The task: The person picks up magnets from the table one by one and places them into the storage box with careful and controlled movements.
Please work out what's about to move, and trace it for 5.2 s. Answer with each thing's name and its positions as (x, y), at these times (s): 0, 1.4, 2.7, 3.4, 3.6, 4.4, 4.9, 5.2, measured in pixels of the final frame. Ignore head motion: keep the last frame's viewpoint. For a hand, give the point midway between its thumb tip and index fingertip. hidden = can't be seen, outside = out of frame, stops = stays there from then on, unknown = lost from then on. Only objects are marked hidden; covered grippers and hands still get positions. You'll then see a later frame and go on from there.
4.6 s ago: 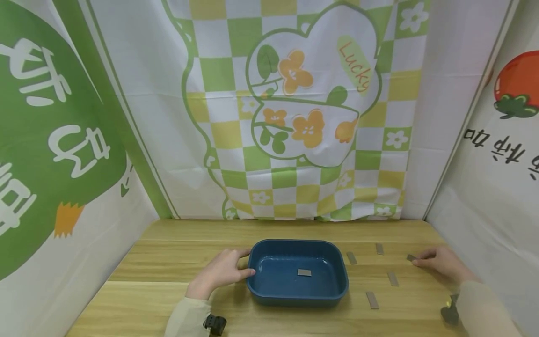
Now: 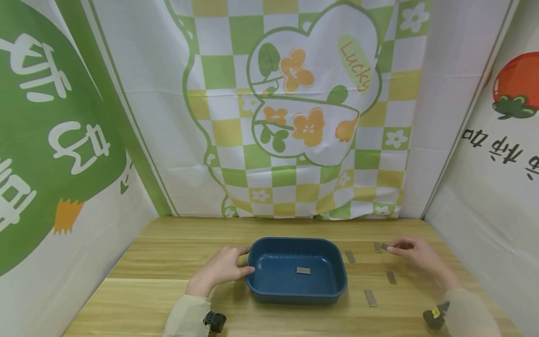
small rectangular silver magnet: (385, 247) (370, 242) (348, 240) (340, 241) (335, 241) (325, 241) (317, 242) (312, 241)
right hand: (378, 246) (363, 242) (342, 239) (333, 241) (330, 241) (319, 241) (312, 241) (306, 241)

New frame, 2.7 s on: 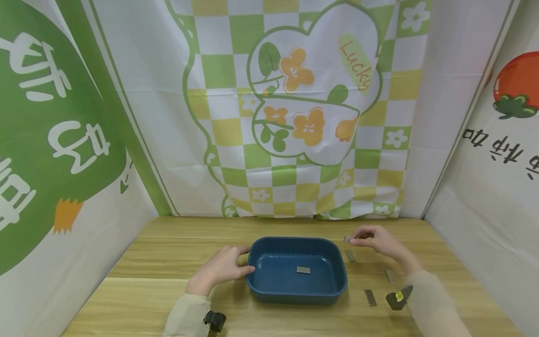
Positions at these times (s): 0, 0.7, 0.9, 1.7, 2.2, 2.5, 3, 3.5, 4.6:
small rectangular silver magnet: (348, 240) (340, 241) (336, 241) (325, 241) (317, 242) (312, 241) (304, 241) (294, 244) (287, 255)
right hand: (342, 239) (333, 240) (330, 240) (319, 241) (312, 241) (306, 240) (298, 240) (289, 243) (281, 252)

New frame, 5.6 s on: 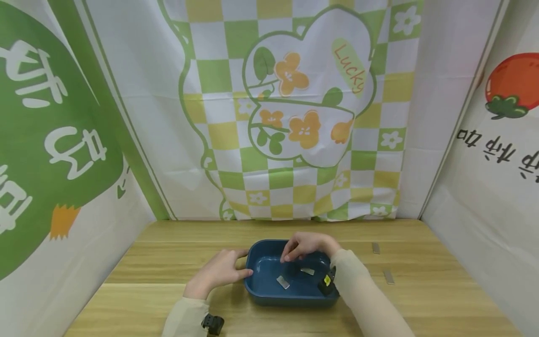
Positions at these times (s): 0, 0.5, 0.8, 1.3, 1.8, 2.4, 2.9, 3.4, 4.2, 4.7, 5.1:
right hand: (276, 258) (282, 250) (286, 247) (296, 244) (306, 242) (317, 242) (328, 244) (338, 248) (354, 254) (363, 257) (368, 257)

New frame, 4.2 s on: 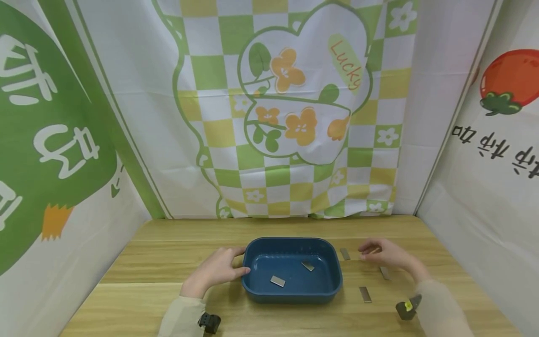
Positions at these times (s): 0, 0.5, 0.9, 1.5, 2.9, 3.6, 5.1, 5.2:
right hand: (350, 251) (360, 254) (365, 254) (372, 257) (374, 267) stops

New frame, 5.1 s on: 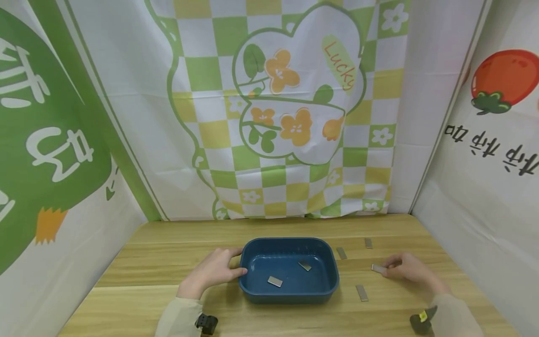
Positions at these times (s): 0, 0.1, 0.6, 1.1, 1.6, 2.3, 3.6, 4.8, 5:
small rectangular silver magnet: (379, 270) (379, 270) (378, 270) (380, 269) (381, 268) (381, 263) (377, 253) (368, 246) (366, 245)
right hand: (373, 267) (373, 267) (373, 269) (373, 267) (374, 264) (374, 259) (372, 250) (363, 243) (361, 242)

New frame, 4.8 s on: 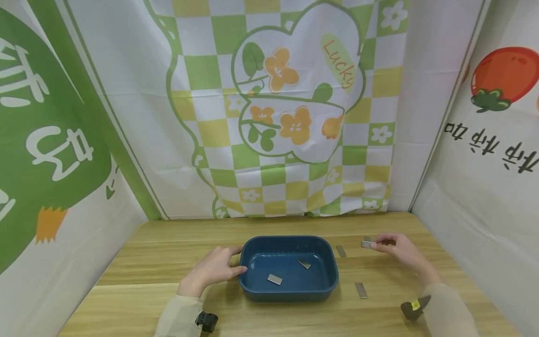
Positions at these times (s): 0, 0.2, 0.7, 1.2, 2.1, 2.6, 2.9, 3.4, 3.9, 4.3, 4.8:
small rectangular silver magnet: (367, 244) (365, 243) (359, 241) (353, 240) (340, 236) (332, 237) (329, 237) (322, 237) (314, 237) (311, 237) (306, 238)
right hand: (362, 241) (361, 240) (354, 238) (348, 237) (335, 234) (327, 234) (323, 234) (317, 235) (310, 234) (306, 234) (302, 233)

